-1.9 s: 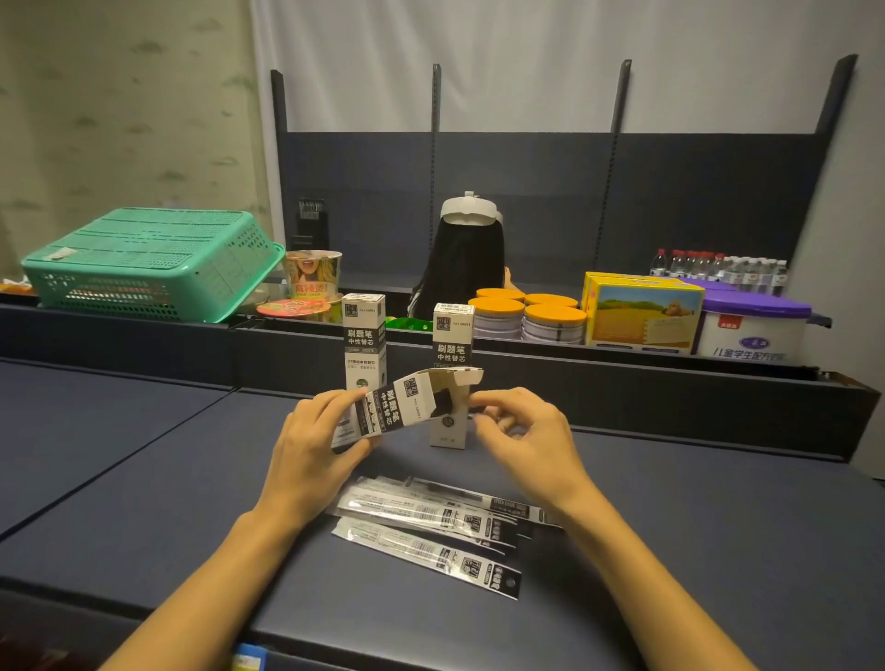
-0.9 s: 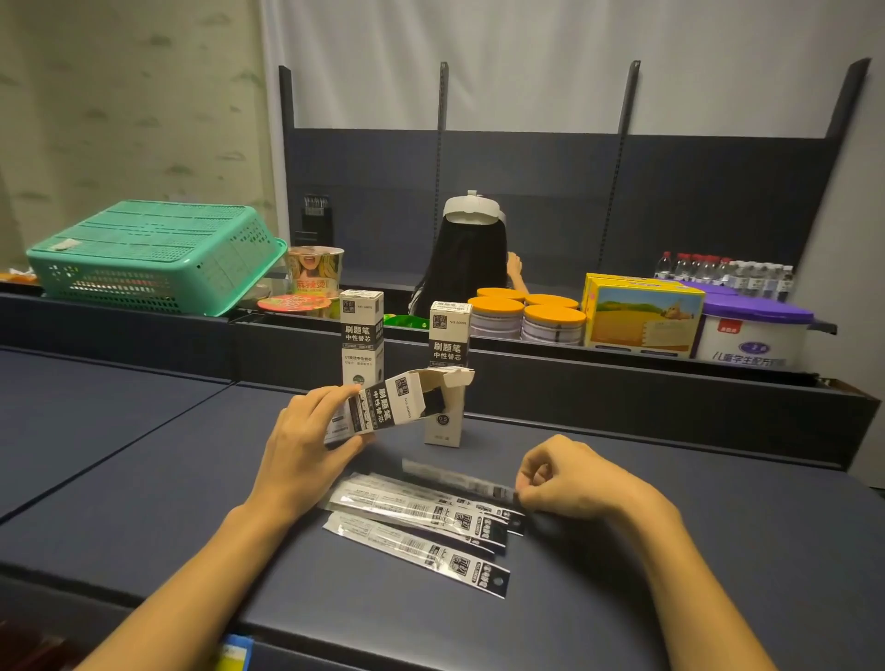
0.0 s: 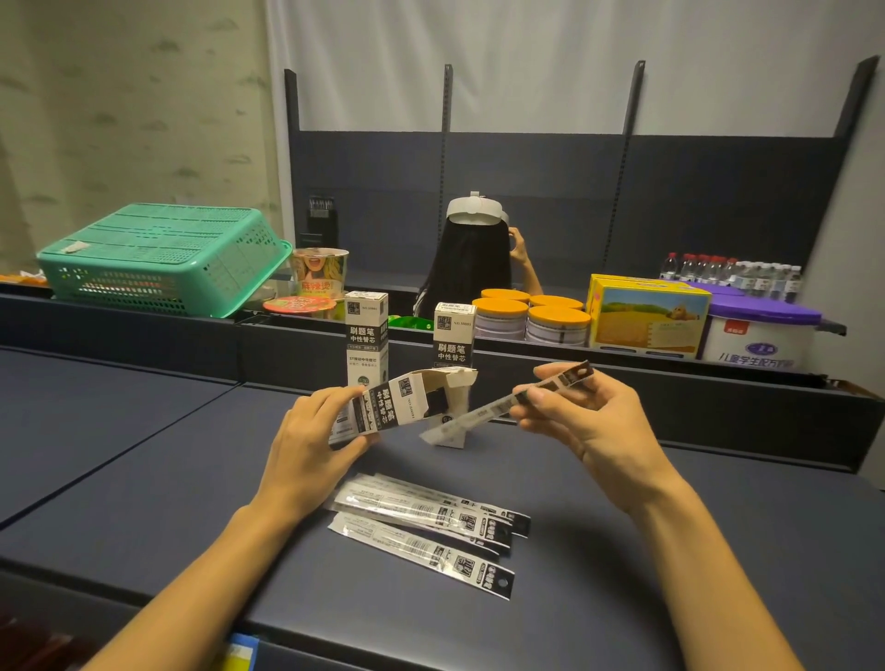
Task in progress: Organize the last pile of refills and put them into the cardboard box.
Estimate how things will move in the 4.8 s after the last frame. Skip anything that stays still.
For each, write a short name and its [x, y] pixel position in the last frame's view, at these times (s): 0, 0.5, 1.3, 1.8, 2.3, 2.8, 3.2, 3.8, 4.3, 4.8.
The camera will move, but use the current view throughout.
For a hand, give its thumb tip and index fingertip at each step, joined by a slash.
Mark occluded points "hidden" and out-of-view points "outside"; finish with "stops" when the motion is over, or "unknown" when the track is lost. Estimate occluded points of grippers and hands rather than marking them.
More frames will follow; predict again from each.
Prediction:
pen refill in a clear sleeve with black tab: [507, 403] [531, 375] [472, 391] [458, 403] [455, 410] hidden hidden hidden hidden hidden
right hand: [532, 394]/[530, 379] [565, 362]/[559, 365] [504, 388]/[516, 372] [483, 405]/[484, 382] [458, 425]/[448, 408] [456, 425]/[442, 398] [446, 440]/[426, 422] [469, 419]/[462, 409] [473, 509]/[482, 506] [477, 513]/[490, 512]

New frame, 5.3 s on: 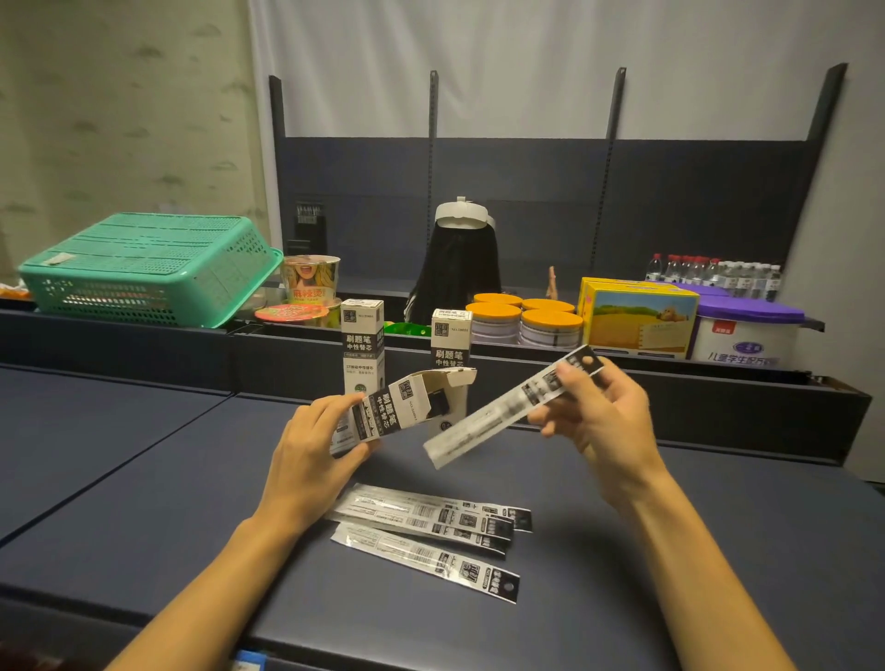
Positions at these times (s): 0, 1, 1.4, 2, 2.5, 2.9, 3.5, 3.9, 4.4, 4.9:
open black-and-white cardboard refill box: [393, 407] [386, 410] [395, 410] [402, 416] [401, 420] [403, 421] [408, 427] [410, 429] [396, 411] [397, 410]
pen refill in a clear sleeve with black tab: [513, 407] [516, 376] [480, 398] [457, 411] hidden hidden hidden hidden hidden hidden
left hand: [369, 452]/[359, 396] [369, 453]/[359, 398] [370, 454]/[362, 399] [373, 457]/[368, 399] [375, 459]/[368, 401] [377, 458]/[371, 401] [378, 464]/[375, 405] [382, 465]/[378, 406] [371, 453]/[362, 398] [370, 453]/[362, 398]
right hand: [558, 367]/[553, 377] [569, 357]/[563, 367] [505, 393]/[501, 391] [457, 421]/[447, 406] [452, 427]/[450, 403] [450, 427]/[451, 406] [450, 431]/[449, 414] [450, 436]/[443, 430] [474, 422]/[468, 420] [457, 526]/[467, 509]

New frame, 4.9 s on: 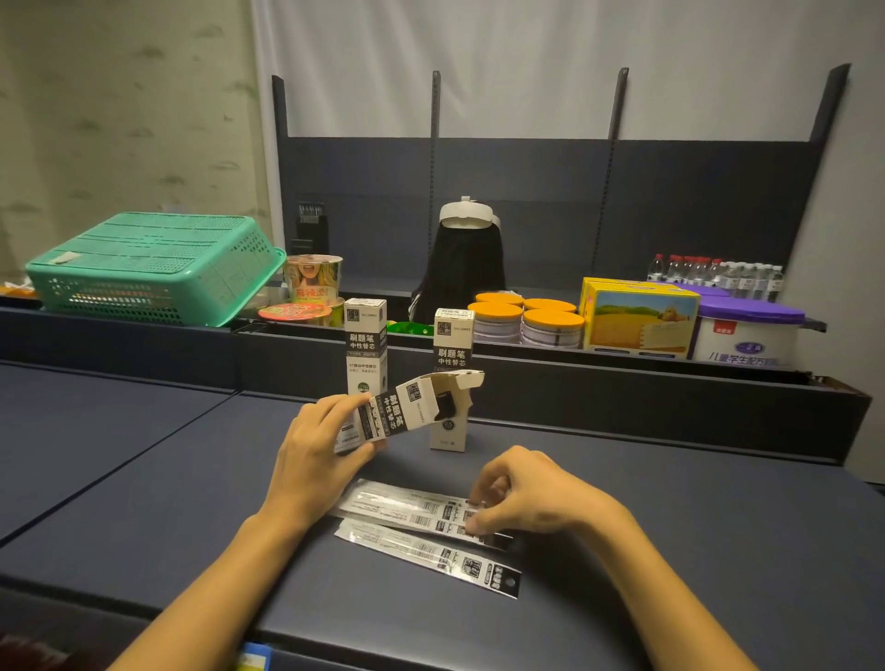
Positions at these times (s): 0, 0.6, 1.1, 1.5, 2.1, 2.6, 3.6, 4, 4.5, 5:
open black-and-white cardboard refill box: [400, 408] [392, 401] [385, 397] [394, 405] [403, 408] [405, 411] [411, 423] [406, 418] [399, 410] [398, 409]
pen refill in a clear sleeve with black tab: [429, 508] [432, 472] [527, 372] [511, 380] [470, 394] [461, 404] hidden hidden hidden hidden
right hand: [459, 522]/[469, 506] [462, 472]/[470, 471] [564, 359]/[565, 361] [533, 370]/[533, 370] [494, 395]/[498, 378] [471, 409]/[475, 395] [451, 436]/[440, 424] [457, 429]/[443, 415] [462, 498]/[464, 488] [471, 507]/[481, 501]

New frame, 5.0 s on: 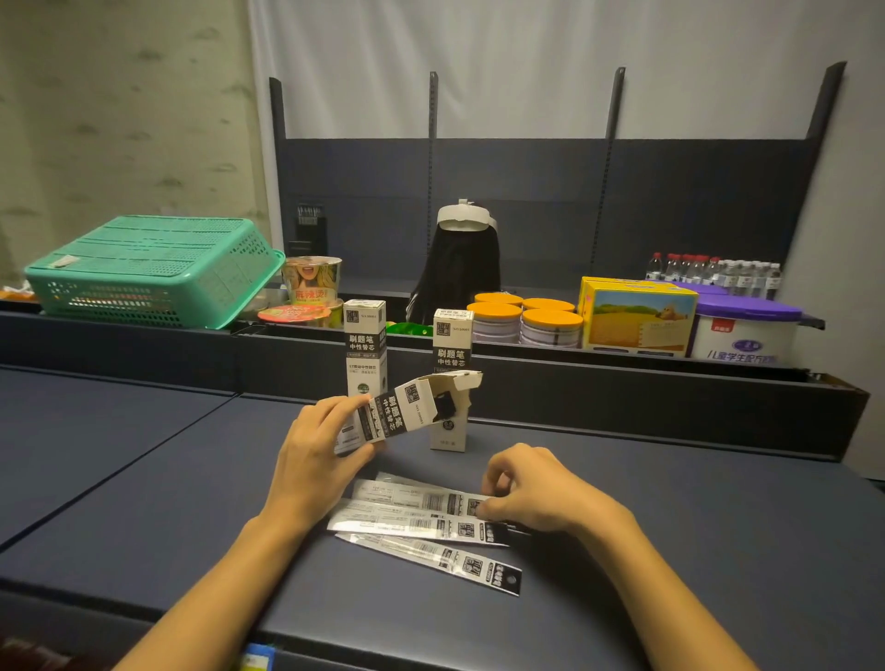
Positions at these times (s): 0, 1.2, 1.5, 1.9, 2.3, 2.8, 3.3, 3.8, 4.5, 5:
pen refill in a clear sleeve with black tab: [436, 499] [519, 365] [509, 374] [480, 395] [465, 405] [461, 403] hidden hidden hidden hidden
pen refill in a clear sleeve with black tab: [419, 523] [419, 523] [419, 523] [419, 523] [419, 523] [419, 523] [419, 523] [419, 523] [417, 524] [464, 450]
right hand: [471, 507]/[482, 501] [560, 357]/[556, 351] [539, 369]/[539, 364] [494, 394]/[494, 389] [483, 408]/[483, 397] [474, 411]/[471, 396] [465, 422]/[454, 413] [470, 421]/[463, 413] [454, 532]/[461, 516] [481, 427]/[480, 432]

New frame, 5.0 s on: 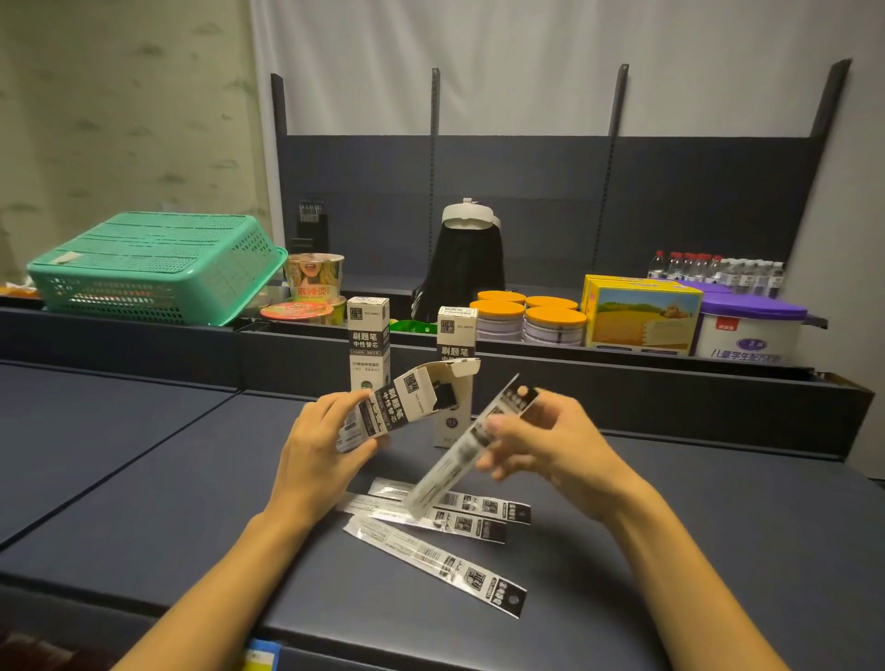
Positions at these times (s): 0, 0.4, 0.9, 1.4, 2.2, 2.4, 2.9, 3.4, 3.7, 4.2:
pen refill in a clear sleeve with black tab: [469, 447] [540, 370] [515, 377] [466, 401] [458, 407] [459, 406] hidden hidden hidden hidden
right hand: [487, 424]/[485, 430] [576, 353]/[573, 355] [539, 365]/[536, 371] [483, 395]/[486, 390] [470, 415]/[464, 397] [469, 413]/[464, 395] [466, 417]/[458, 396] [453, 429]/[439, 403] [466, 424]/[461, 418] [479, 507]/[483, 498]

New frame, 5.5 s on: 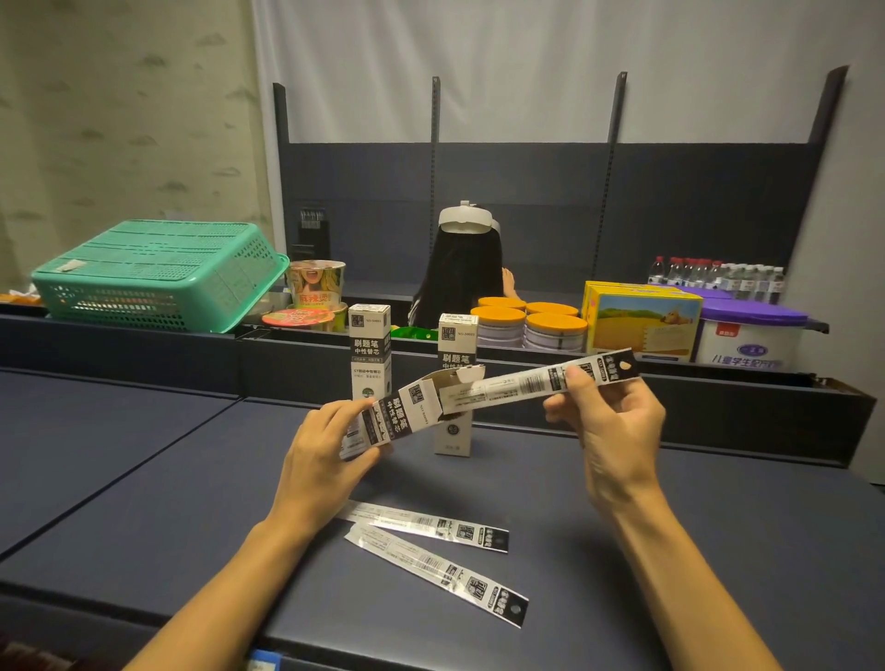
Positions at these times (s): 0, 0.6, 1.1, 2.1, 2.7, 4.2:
pen refill in a clear sleeve with black tab: [539, 382] [481, 410] [463, 415] hidden hidden hidden
pen refill in a clear sleeve with black tab: [423, 524] [423, 524] [423, 524] [423, 524] [423, 523] [534, 388]
right hand: [571, 366]/[574, 369] [467, 413]/[475, 405] [459, 429]/[460, 419] [452, 439]/[442, 417] [462, 541]/[478, 527] [572, 368]/[572, 374]

